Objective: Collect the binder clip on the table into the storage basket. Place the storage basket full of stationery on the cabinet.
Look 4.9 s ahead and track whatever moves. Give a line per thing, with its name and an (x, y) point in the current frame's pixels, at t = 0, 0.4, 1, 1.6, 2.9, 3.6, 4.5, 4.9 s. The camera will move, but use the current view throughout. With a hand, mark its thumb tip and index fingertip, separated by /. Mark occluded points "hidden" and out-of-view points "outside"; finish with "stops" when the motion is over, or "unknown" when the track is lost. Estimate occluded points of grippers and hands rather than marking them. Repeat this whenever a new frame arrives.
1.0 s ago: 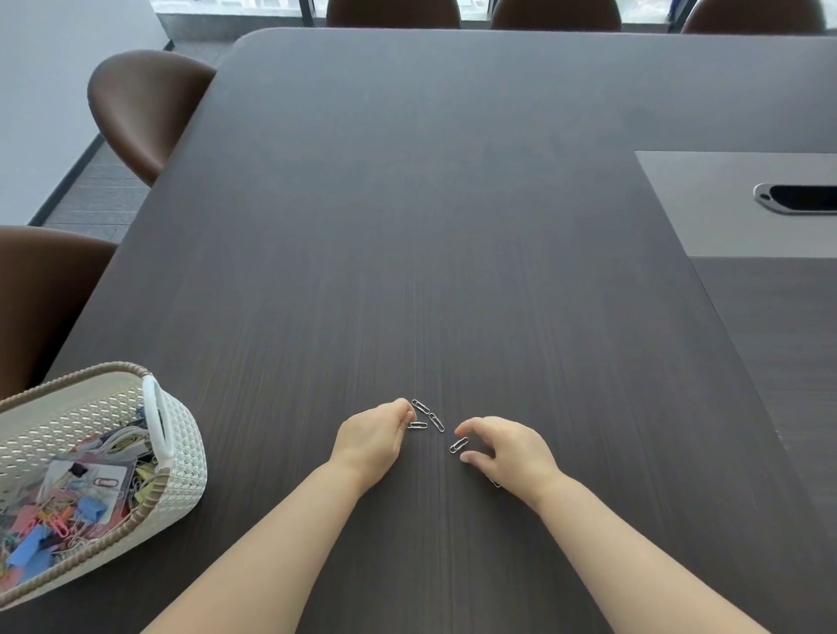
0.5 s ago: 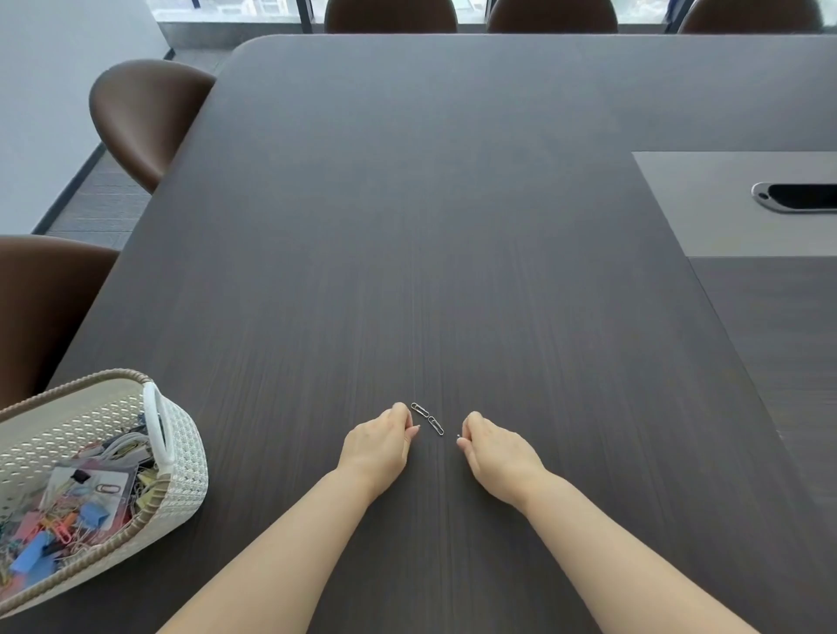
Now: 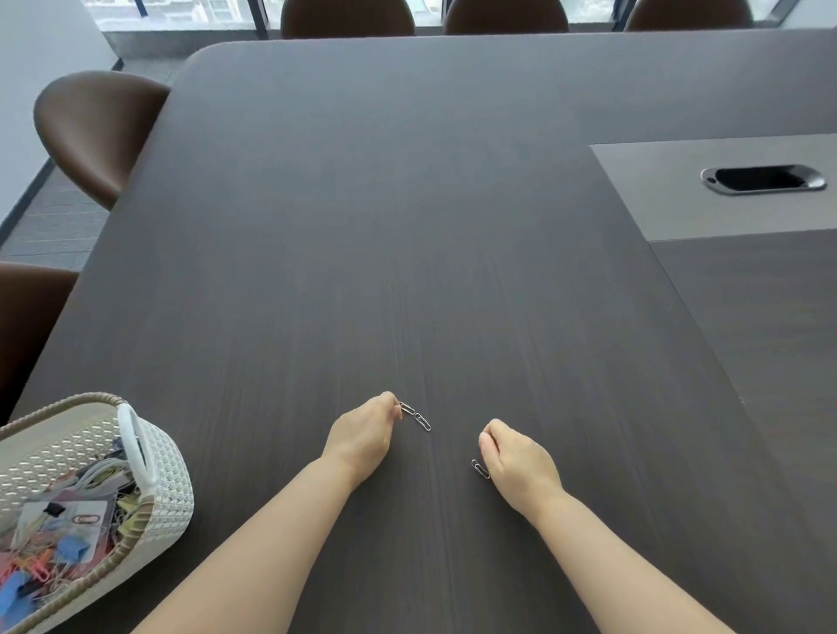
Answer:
white perforated storage basket: (76, 512) (76, 512) (76, 512) (76, 512) (25, 579) outside hidden hidden
silver paper clip: (480, 468) (450, 446) (409, 416) (82, 449) hidden hidden hidden hidden
left hand: (395, 407)/(393, 420) (405, 413)/(393, 417) (307, 411)/(318, 411) outside outside unknown
right hand: (486, 438)/(488, 451) (481, 446)/(491, 458) (418, 412)/(431, 417) (137, 434)/(153, 441) (101, 503)/(77, 444) outside unknown

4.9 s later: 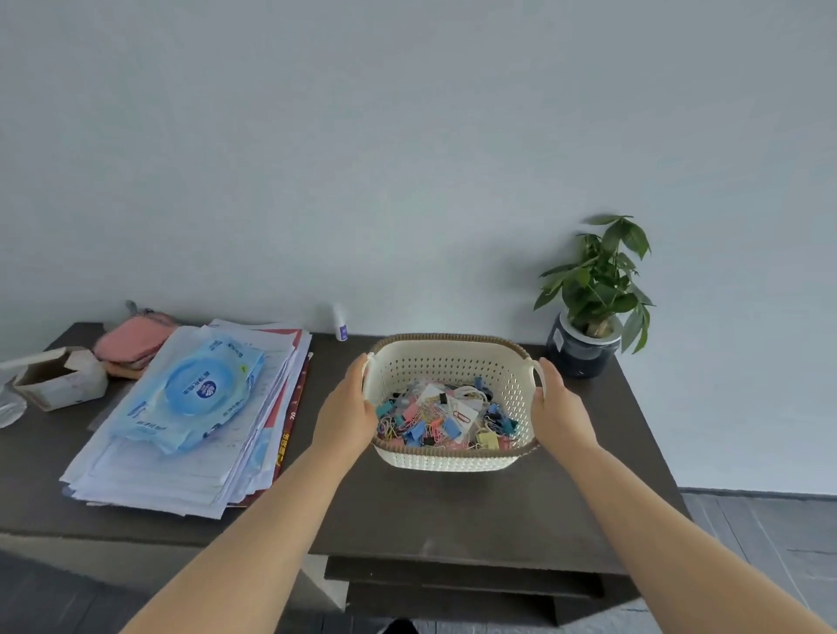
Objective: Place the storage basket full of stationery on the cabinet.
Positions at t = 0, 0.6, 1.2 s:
white perforated storage basket: (451, 401) (447, 344) (449, 330)
left hand: (370, 399)/(366, 350) (389, 347)/(387, 310) (399, 308)/(376, 268)
right hand: (543, 390)/(544, 356) (519, 339)/(523, 321) (500, 326)/(522, 290)

